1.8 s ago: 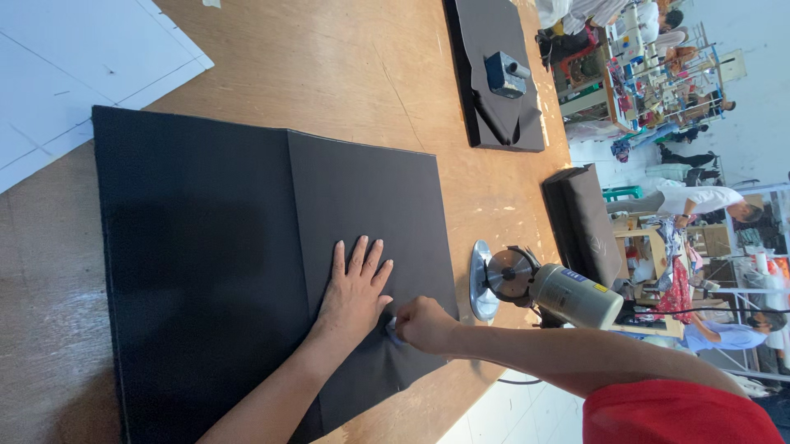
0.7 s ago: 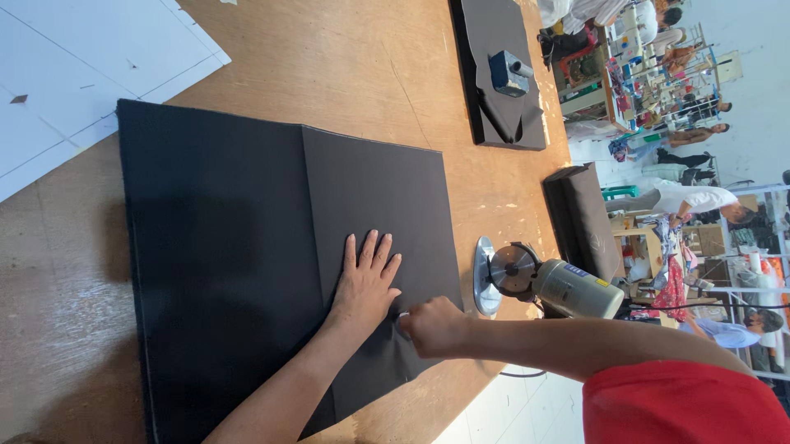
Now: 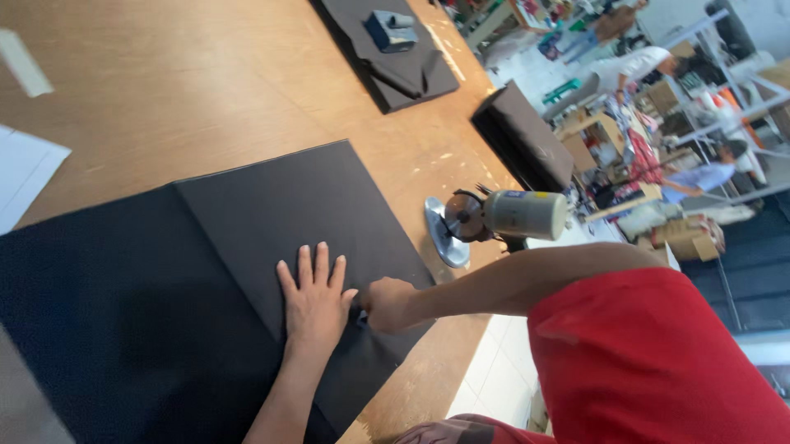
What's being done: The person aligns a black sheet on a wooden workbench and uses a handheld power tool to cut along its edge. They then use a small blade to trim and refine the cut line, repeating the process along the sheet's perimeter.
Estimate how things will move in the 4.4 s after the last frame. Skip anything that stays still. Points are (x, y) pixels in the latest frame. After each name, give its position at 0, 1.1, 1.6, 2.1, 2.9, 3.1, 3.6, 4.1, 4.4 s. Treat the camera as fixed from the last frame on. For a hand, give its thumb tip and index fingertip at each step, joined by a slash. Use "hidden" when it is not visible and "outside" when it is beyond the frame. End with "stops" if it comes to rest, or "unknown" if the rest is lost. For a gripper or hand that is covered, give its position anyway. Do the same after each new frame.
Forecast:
left hand: (352, 291)/(338, 255) (349, 289)/(332, 256) (354, 293)/(339, 258) (338, 297)/(316, 261) (346, 293)/(331, 256) stops
right hand: (376, 319)/(374, 322) (381, 331)/(378, 322) (374, 315)/(373, 323) (379, 323)/(372, 320) (378, 334)/(372, 329) (377, 336)/(374, 329) (364, 320)/(361, 322) (381, 322)/(377, 320) (371, 318)/(371, 322)

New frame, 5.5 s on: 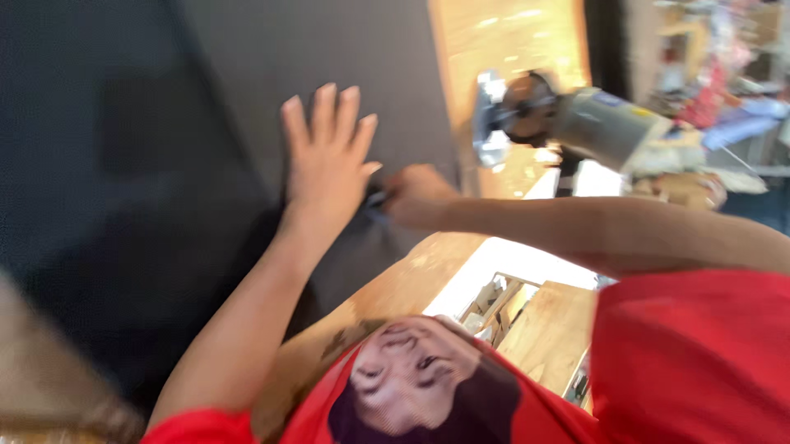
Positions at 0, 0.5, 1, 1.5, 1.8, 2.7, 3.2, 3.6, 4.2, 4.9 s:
left hand: (377, 165)/(368, 111) (368, 167)/(361, 117) (371, 165)/(364, 115) (375, 168)/(368, 118) (373, 166)/(365, 115) (377, 165)/(368, 117) (380, 161)/(369, 111) (383, 158)/(370, 109) (381, 161)/(372, 111) (365, 161)/(351, 112)
right hand: (393, 205)/(389, 204) (391, 219)/(385, 212) (385, 210)/(380, 209) (390, 223)/(386, 217) (388, 203)/(381, 205) (391, 204)/(389, 206) (412, 210)/(406, 203) (398, 194)/(396, 198) (411, 218)/(399, 206) (387, 195)/(387, 201)

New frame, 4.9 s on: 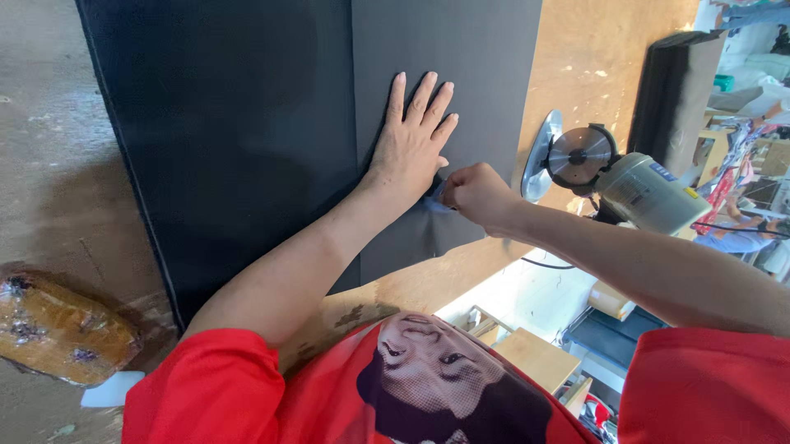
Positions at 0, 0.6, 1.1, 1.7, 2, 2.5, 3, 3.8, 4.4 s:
awl with cloth strip tied to its handle: (442, 197) (442, 199) (439, 201) (432, 199) (442, 198) (439, 177) (442, 180) (449, 196) (441, 202)
left hand: (447, 160)/(456, 112) (447, 158)/(454, 108) (444, 160)/(454, 108) (437, 164)/(444, 107) (441, 178)/(443, 127) (437, 173)/(439, 126) (441, 179)/(442, 134) (448, 177)/(449, 133) (441, 170)/(444, 119)
right hand: (448, 199)/(445, 204) (454, 204)/(454, 202) (450, 201)/(450, 203) (442, 201)/(444, 200) (448, 196)/(446, 202) (441, 182)/(439, 177) (437, 185)/(436, 179) (457, 193)/(449, 189) (448, 195)/(445, 193)

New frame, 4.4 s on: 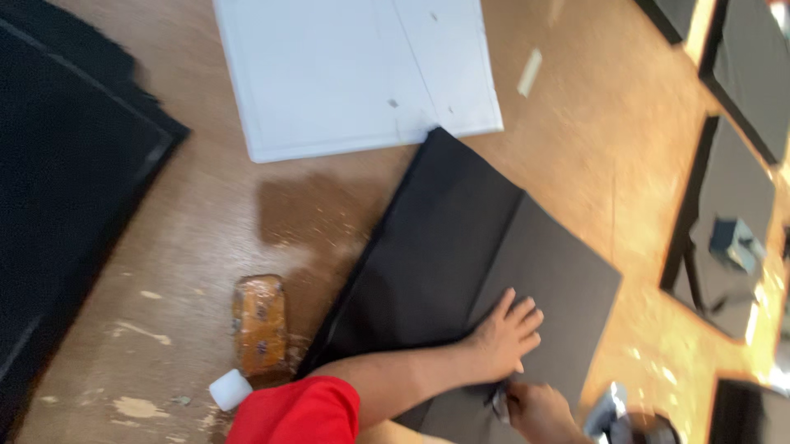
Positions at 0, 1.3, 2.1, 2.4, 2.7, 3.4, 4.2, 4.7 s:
awl with cloth strip tied to its handle: (504, 401) (530, 372) (529, 375) (527, 382) (526, 376) hidden hidden hidden
brown tape-wrapped block: (260, 326) (260, 326) (260, 326) (260, 326) (260, 326) (260, 326) (260, 326) (248, 281)
left hand: (520, 367)/(535, 329) (551, 343)/(573, 309) (547, 344)/(568, 311) (549, 352)/(570, 319) (550, 350)/(571, 322) (531, 335)/(552, 321) (492, 363)/(500, 354) (514, 405)/(519, 389)
right hand: (512, 398)/(510, 395) (547, 396)/(544, 388) (542, 398)/(539, 390) (536, 398)/(536, 393) (536, 393)/(534, 388) (531, 361)/(542, 347) (485, 336)/(502, 303) (248, 332)/(258, 289)

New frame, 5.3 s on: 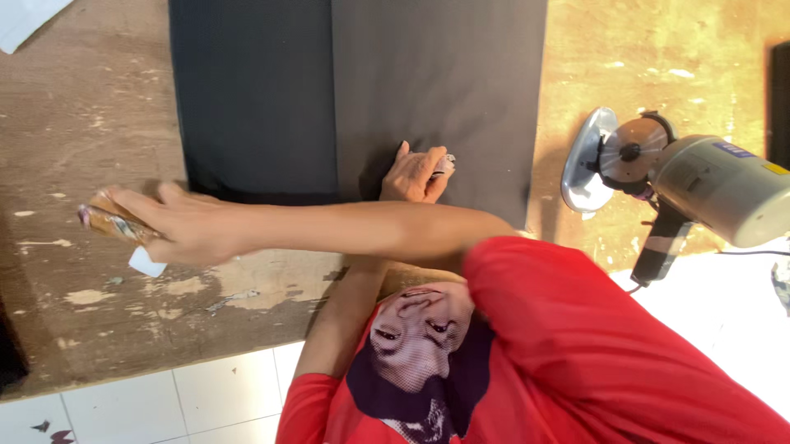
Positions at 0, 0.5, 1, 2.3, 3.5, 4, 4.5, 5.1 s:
awl with cloth strip tied to its handle: (442, 165) (432, 155) hidden (433, 151) (420, 152) (423, 147) (427, 146) (412, 150)
brown tape-wrapped block: (121, 222) (457, 140) (443, 143) (459, 241) stops
left hand: (450, 170)/(443, 148) (443, 165)/(438, 139) (441, 160)/(435, 143) (442, 162)/(435, 136) (424, 174)/(403, 136) stops
right hand: (143, 249)/(105, 192) (443, 182)/(463, 120) (457, 189)/(463, 141) (462, 269)/(459, 231) (421, 156)/(431, 144) (420, 151)/(431, 144) (422, 151)/(433, 144) (423, 159)/(427, 146)

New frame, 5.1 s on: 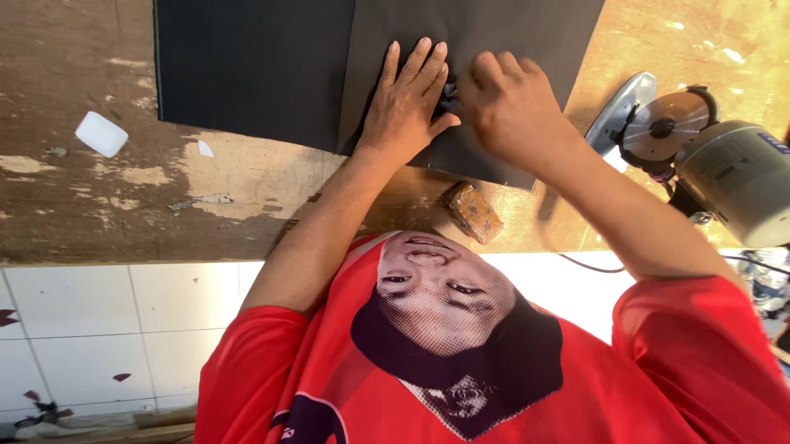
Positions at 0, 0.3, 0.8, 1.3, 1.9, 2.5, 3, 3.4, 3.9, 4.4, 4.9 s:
awl with cloth strip tied to its handle: (454, 92) (457, 96) (462, 100) (517, 170) (506, 206) (541, 189) (569, 183) (537, 193) (520, 192) (520, 184) (537, 162)
left hand: (462, 122)/(441, 63) (452, 112)/(448, 65) (456, 110)/(449, 60) (452, 109)/(445, 62) (483, 172)/(503, 143) (479, 172)/(483, 165) (493, 227)/(497, 219) (512, 211)/(517, 208) (512, 203)/(521, 191) (485, 171)/(490, 161) (477, 109)/(475, 41)
right hand: (465, 107)/(474, 91) (473, 115)/(480, 105) (470, 108)/(488, 110) (513, 171)/(516, 172) (503, 220)/(498, 194) (535, 196)/(529, 182) (564, 187)/(558, 170) (537, 200)/(520, 195) (510, 200)/(502, 196) (511, 193)/(503, 183) (530, 171)/(541, 155)

